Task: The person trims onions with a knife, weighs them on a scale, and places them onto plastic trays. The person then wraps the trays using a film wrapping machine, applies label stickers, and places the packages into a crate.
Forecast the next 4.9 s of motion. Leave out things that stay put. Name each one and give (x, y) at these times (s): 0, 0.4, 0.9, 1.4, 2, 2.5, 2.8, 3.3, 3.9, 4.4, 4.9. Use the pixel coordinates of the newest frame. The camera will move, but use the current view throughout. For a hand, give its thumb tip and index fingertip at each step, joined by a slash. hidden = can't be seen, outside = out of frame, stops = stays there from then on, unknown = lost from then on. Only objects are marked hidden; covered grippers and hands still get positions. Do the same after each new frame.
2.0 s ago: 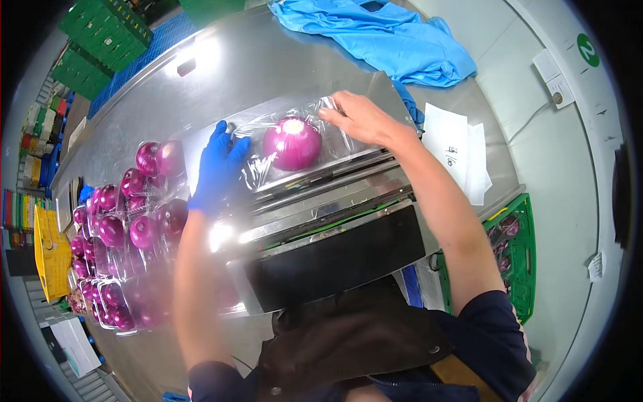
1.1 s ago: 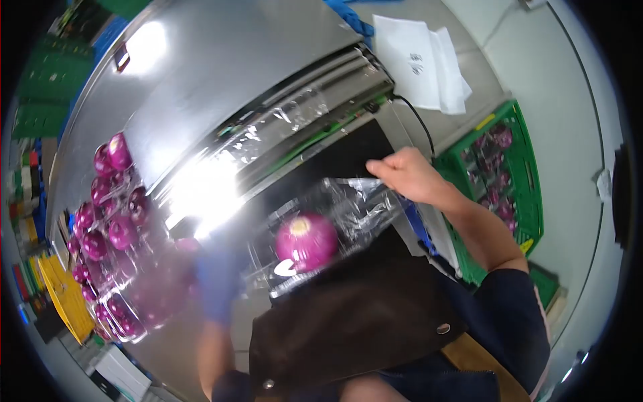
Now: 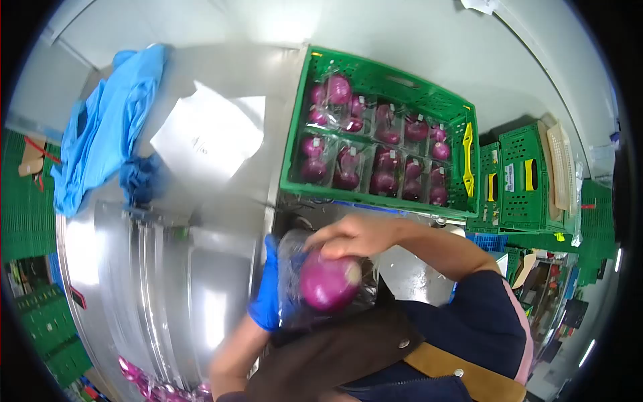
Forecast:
clear tray with one red onion: (327, 279) (394, 93) (375, 93) (372, 104) hidden hidden hidden hidden hidden hidden hidden
clear tray with one red onion: (129, 370) (129, 370) (129, 370) (129, 370) (129, 370) (133, 361) (121, 380) (114, 324) (117, 318) (117, 318) (187, 363)
clear wrapping film: (185, 328) (185, 328) (185, 328) (185, 328) (185, 328) (185, 328) (185, 328) (185, 328) (180, 305) (119, 313) (185, 321)
left hand: (271, 238)/(313, 235) (356, 98)/(366, 76) (336, 102)/(337, 68) (352, 106)/(350, 86) (153, 399)/(146, 390) (149, 368)/(151, 360) (141, 387)/(143, 382) (125, 346)/(129, 342) (161, 379)/(148, 365) (96, 374)/(88, 367) (174, 386)/(184, 380)
right hand: (324, 257)/(310, 246) (411, 96)/(406, 96) (389, 94)/(387, 97) (382, 109)/(386, 108) (108, 336)/(103, 332) (116, 349)/(115, 345) (97, 358)/(97, 358) (113, 302)/(94, 312) (147, 286)/(140, 306) (64, 300)/(56, 278) (150, 338)/(163, 335)

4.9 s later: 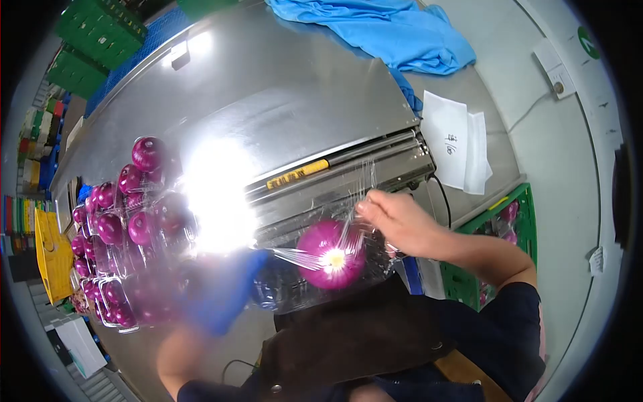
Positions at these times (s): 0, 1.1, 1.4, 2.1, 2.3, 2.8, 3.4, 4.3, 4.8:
clear tray with one red onion: (323, 257) (370, 340) (410, 318) (519, 276) (517, 268) (510, 265) hidden hidden hidden
clear tray with one large red onion: (148, 155) (148, 155) (148, 155) (148, 155) (148, 155) (148, 155) (148, 155) (149, 138) (275, 129)
clear wrapping film: (311, 211) (306, 184) stops
left hand: (260, 256)/(262, 257) (336, 287)/(344, 282) (439, 290)/(432, 269) (484, 280)/(478, 262) (476, 278)/(470, 263) (441, 250)/(441, 231) (130, 185)/(132, 194) (125, 168)/(130, 159) (215, 146)/(220, 131)
right hand: (361, 208)/(374, 221) (361, 324)/(352, 325) (449, 282)/(427, 279) (532, 275)/(529, 276) (530, 266)/(527, 269) (522, 266)/(521, 266) (387, 126)/(381, 118) (174, 115)/(163, 98) (336, 147)/(322, 114)

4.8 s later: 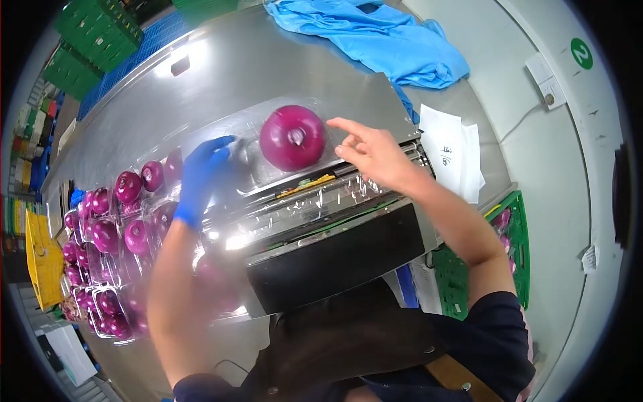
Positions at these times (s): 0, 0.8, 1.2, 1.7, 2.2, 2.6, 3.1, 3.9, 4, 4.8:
clear tray with one large red onion: (288, 140) (290, 135) (320, 226) (333, 266) (343, 309) (398, 348) (476, 280) (507, 289) (505, 289) hidden
clear wrapping film: (321, 206) (256, 141) (298, 199) (326, 204) stops
left hand: (225, 154)/(230, 139) (168, 121)/(167, 100) (223, 215)/(234, 228) (250, 271)/(255, 283) (310, 305)/(309, 304) (394, 284)/(387, 271) (503, 282)/(495, 248) (490, 281)/(479, 268) (484, 281)/(476, 269) (158, 270)/(145, 267)
right hand: (348, 159)/(335, 126) (341, 68)/(341, 57) (356, 164)/(366, 192) (377, 226)/(386, 235) (358, 293)/(355, 293) (374, 324)/(364, 321) (487, 281)/(468, 267) (516, 289)/(513, 294) (514, 290)/(509, 290) (312, 197)/(302, 185)

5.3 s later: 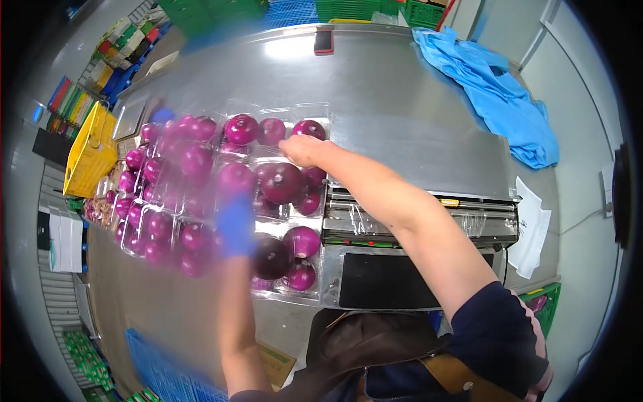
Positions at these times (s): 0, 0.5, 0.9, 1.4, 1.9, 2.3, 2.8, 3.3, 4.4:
clear tray with one dark red onion: (280, 184) (411, 151) (459, 169) (459, 169) (453, 178) (433, 279) (412, 327) (437, 363) (510, 398)
clear wrapping film: (402, 221) (402, 221) (402, 221) (466, 230) (435, 202) (450, 227) (450, 227) (450, 227) hidden
left hand: (243, 196)/(238, 198) (378, 116)/(379, 115) (389, 167)/(403, 139) (351, 247)/(365, 238) (405, 149)/(394, 147) (384, 254)/(373, 253) (336, 301)/(335, 311) (438, 319)/(436, 308) (517, 360)/(517, 350)
right hand: (291, 154)/(288, 150) (446, 140)/(449, 130) (490, 201)/(489, 182) (527, 242)/(522, 238) (482, 150)/(480, 167) (465, 253)/(469, 260) (465, 302)/(463, 317) (432, 345)/(427, 342) outside

